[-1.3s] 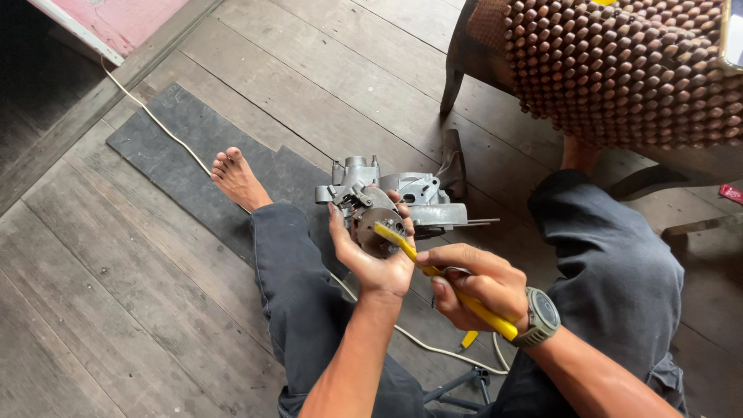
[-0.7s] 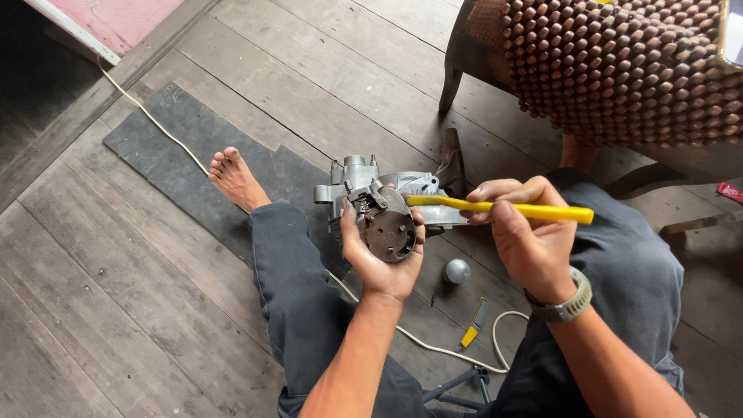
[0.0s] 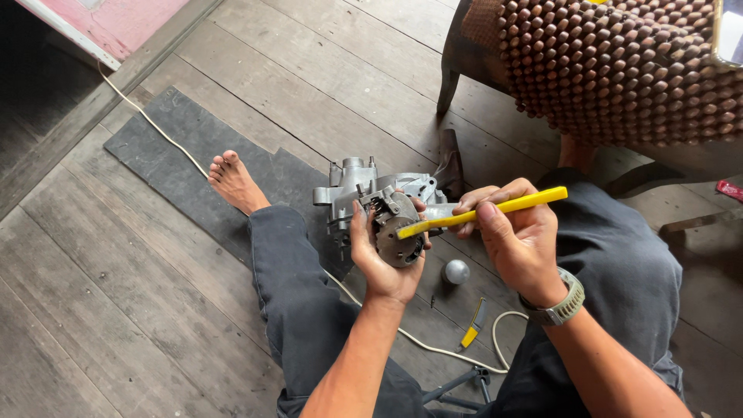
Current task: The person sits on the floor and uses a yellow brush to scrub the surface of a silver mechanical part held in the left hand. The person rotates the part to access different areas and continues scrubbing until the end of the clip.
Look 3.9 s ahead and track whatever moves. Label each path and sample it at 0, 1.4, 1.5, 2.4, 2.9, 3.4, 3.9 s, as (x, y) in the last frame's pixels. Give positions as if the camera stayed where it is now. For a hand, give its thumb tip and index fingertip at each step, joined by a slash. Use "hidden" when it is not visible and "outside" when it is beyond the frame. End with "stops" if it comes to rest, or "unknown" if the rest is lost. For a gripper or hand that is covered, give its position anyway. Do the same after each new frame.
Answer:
yellow wire brush: (483, 212) (488, 208) (471, 220) (465, 224) (478, 213) (487, 206) (479, 213)
left hand: (351, 204)/(400, 192) (351, 205)/(402, 194) (359, 205)/(406, 194) (366, 206)/(414, 203) stops
right hand: (487, 206)/(490, 199) (494, 203)/(494, 192) (476, 214)/(478, 207) (466, 221)/(468, 213) (482, 210)/(481, 203) (491, 203)/(489, 195) (483, 208)/(483, 200)

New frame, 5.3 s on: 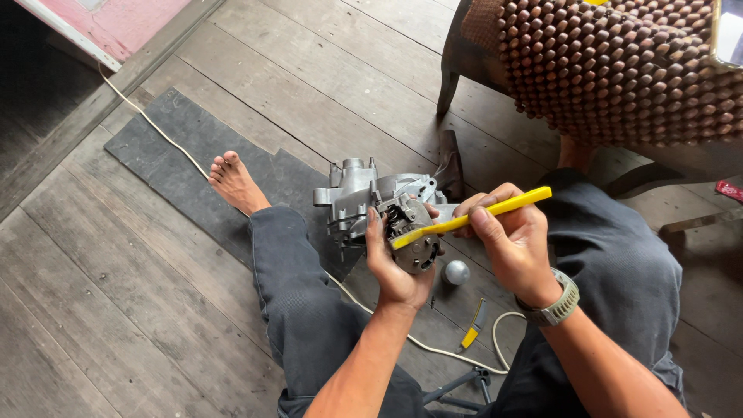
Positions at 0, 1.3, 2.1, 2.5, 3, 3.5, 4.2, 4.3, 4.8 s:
yellow wire brush: (471, 217) (471, 219) (473, 217) (472, 218) (474, 217) (484, 210) (469, 220) (482, 212) (492, 205)
right hand: (478, 211)/(477, 205) (475, 215)/(476, 209) (476, 215)/(477, 207) (476, 214)/(477, 208) (478, 215)/(477, 208) (488, 204)/(486, 196) (469, 217)/(467, 209) (487, 208)/(487, 200) (497, 200)/(494, 192)

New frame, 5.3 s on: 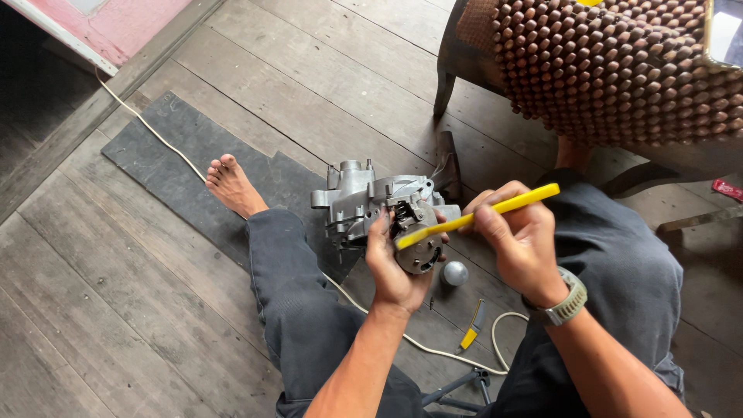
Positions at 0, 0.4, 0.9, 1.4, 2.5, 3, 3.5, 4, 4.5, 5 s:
yellow wire brush: (478, 216) (478, 217) (477, 221) (493, 209) (481, 227) (489, 218) (496, 212) (493, 217) (478, 229) (472, 234)
small metal mechanism with round plate: (416, 237) (421, 236) (424, 238) (425, 238) (428, 239) stops
left hand: (384, 209)/(424, 206) (392, 206)/(433, 198) (399, 205)/(440, 197) (406, 204)/(447, 212) (408, 204)/(453, 213) (406, 204)/(447, 218) (405, 206)/(447, 223) (406, 210)/(450, 221) (412, 207)/(454, 215) (415, 207)/(458, 219)
right hand: (482, 213)/(481, 206) (482, 214)/(481, 208) (479, 218)/(476, 212) (497, 204)/(492, 197) (479, 226)/(477, 219) (492, 216)/(485, 209) (502, 208)/(494, 203) (496, 215)/(490, 211) (479, 227)/(476, 224) (474, 232)/(469, 229)

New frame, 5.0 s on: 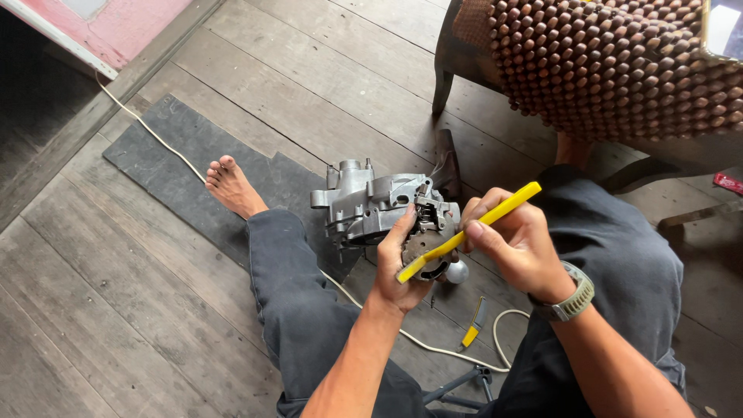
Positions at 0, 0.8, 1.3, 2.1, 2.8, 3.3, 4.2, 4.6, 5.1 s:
yellow wire brush: (469, 231) (476, 226) (481, 220) (489, 216) (492, 215) (501, 203) (495, 206) (491, 209) (491, 210)
left hand: (412, 205)/(455, 216) (407, 206)/(452, 212) (402, 205)/(446, 211) (403, 204)/(445, 210) (400, 204)/(443, 209) (397, 206)/(438, 209) (393, 202)/(439, 204) (399, 213)/(419, 203) (410, 209)/(429, 202)
right hand: (470, 229)/(466, 226) (478, 221)/(473, 218) (484, 217)/(476, 212) (491, 211)/(483, 206) (492, 211)/(484, 205) (507, 200)/(498, 195) (499, 201)/(493, 197) stops

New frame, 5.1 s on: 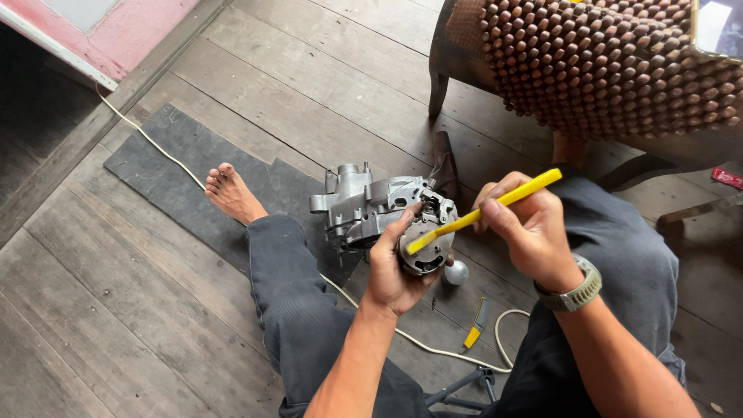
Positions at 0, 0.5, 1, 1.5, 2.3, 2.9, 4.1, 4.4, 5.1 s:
yellow wire brush: (485, 211) (500, 200) (492, 205) (495, 200) (502, 197) (482, 213) (487, 215) (488, 213) (503, 201)
small metal mechanism with round plate: (427, 237) (436, 238) (436, 236) (431, 241) (438, 247) (439, 252) (442, 256) stops
left hand: (405, 211)/(425, 204) (411, 215)/(441, 202) (408, 225)/(450, 202) (396, 207)/(452, 224) (397, 202)/(458, 237) (404, 201)/(461, 240) (404, 206)/(461, 248) (405, 201)/(469, 245) (404, 202)/(467, 251)
right hand: (489, 204)/(482, 201) (508, 192)/(500, 187) (498, 197)/(492, 191) (501, 193)/(495, 186) (508, 189)/(502, 184) (485, 207)/(482, 205) (490, 210)/(487, 208) (492, 209)/(485, 205) (508, 195)/(501, 192)

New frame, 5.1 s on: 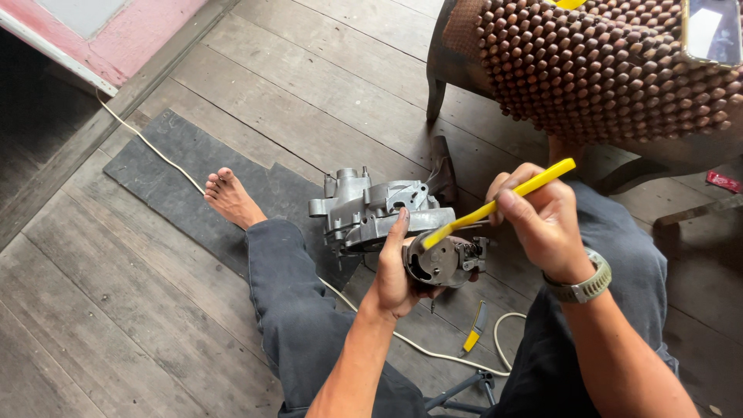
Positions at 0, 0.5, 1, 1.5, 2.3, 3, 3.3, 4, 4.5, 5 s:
yellow wire brush: (499, 203) (490, 211) (487, 215) (499, 206) (508, 198) (551, 183) (567, 183) (519, 176) (482, 166) (468, 193)
small metal mechanism with round plate: (441, 259) (441, 259) (441, 259) (441, 260) (435, 258) (415, 250) (420, 242) (418, 231) (409, 225) (407, 226)
left hand: (402, 205)/(464, 253) (404, 205)/(469, 251) (404, 204)/(465, 255) (402, 207)/(464, 252) (398, 208)/(462, 246) (371, 209)/(441, 223) (395, 223)/(430, 202) (392, 211)/(412, 192) (384, 206)/(395, 181) (398, 210)/(397, 187)
right hand: (505, 197)/(497, 195) (496, 206)/(489, 203) (490, 211)/(484, 208) (507, 200)/(500, 197) (516, 192)/(509, 188) (551, 172)/(524, 185) (596, 164)/(559, 170) (548, 173)/(543, 158) (504, 194)/(503, 177) (481, 197)/(466, 193)

